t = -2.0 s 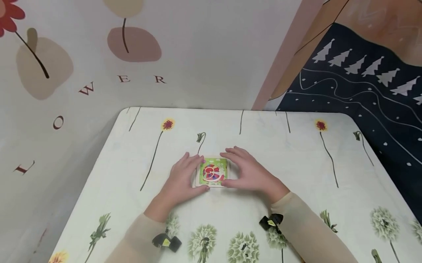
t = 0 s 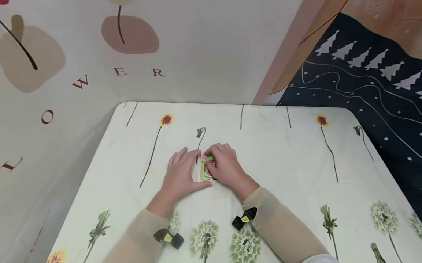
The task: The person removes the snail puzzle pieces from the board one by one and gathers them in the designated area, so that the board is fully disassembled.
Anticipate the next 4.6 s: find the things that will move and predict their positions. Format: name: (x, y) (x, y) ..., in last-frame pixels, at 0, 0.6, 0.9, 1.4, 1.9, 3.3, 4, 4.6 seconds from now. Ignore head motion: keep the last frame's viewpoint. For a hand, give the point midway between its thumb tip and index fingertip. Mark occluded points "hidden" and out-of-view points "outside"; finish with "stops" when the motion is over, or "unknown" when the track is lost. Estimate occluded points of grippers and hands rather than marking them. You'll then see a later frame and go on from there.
green corner puzzle piece with pink flower: (206, 159) (206, 155) (205, 155) (211, 155) (231, 155) (238, 155) hidden hidden
right hand: (199, 159) (198, 160) (198, 160) (205, 158) (226, 157) (233, 157) (213, 160) (208, 159)

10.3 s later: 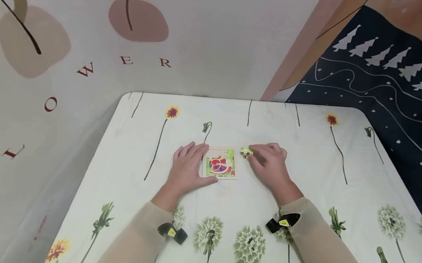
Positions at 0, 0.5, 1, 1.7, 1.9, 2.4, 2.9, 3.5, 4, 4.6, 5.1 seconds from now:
light green edge puzzle piece: (247, 151) (256, 152) stops
right hand: (244, 152) (253, 152) (254, 153) (250, 153) (246, 155) (234, 154) (225, 155) stops

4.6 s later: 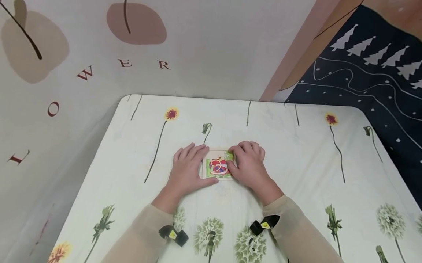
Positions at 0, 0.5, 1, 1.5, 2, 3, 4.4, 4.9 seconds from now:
light green corner puzzle piece: (229, 156) (229, 155) (229, 156) (231, 154) (241, 152) (261, 152) (272, 154) (272, 153)
right hand: (223, 157) (223, 156) (220, 157) (222, 155) (233, 154) (255, 153) (261, 153) (233, 158)

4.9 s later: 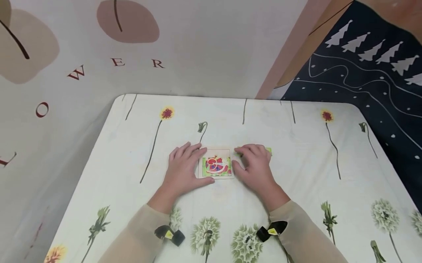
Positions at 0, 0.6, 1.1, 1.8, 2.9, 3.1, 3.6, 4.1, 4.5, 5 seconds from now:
green and red edge puzzle piece: (206, 163) (206, 163) (207, 163) (207, 163) (207, 162) (208, 162) (209, 162) (215, 161) (226, 160) (241, 160)
right hand: (229, 157) (205, 162) (202, 163) (202, 163) (201, 162) (201, 162) (203, 161) (209, 160) (218, 160) (235, 160)

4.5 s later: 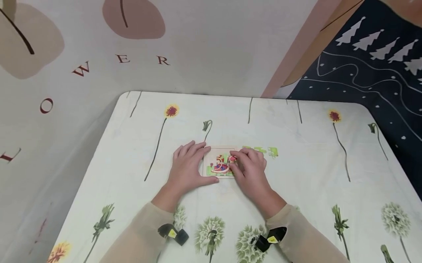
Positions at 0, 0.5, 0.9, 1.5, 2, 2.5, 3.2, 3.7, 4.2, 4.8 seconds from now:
green and red edge puzzle piece: (231, 159) (246, 159) (247, 162) (248, 162) hidden hidden hidden hidden hidden hidden
right hand: (223, 159) (240, 160) (242, 162) (243, 162) (229, 161) (219, 162) (214, 159) stops

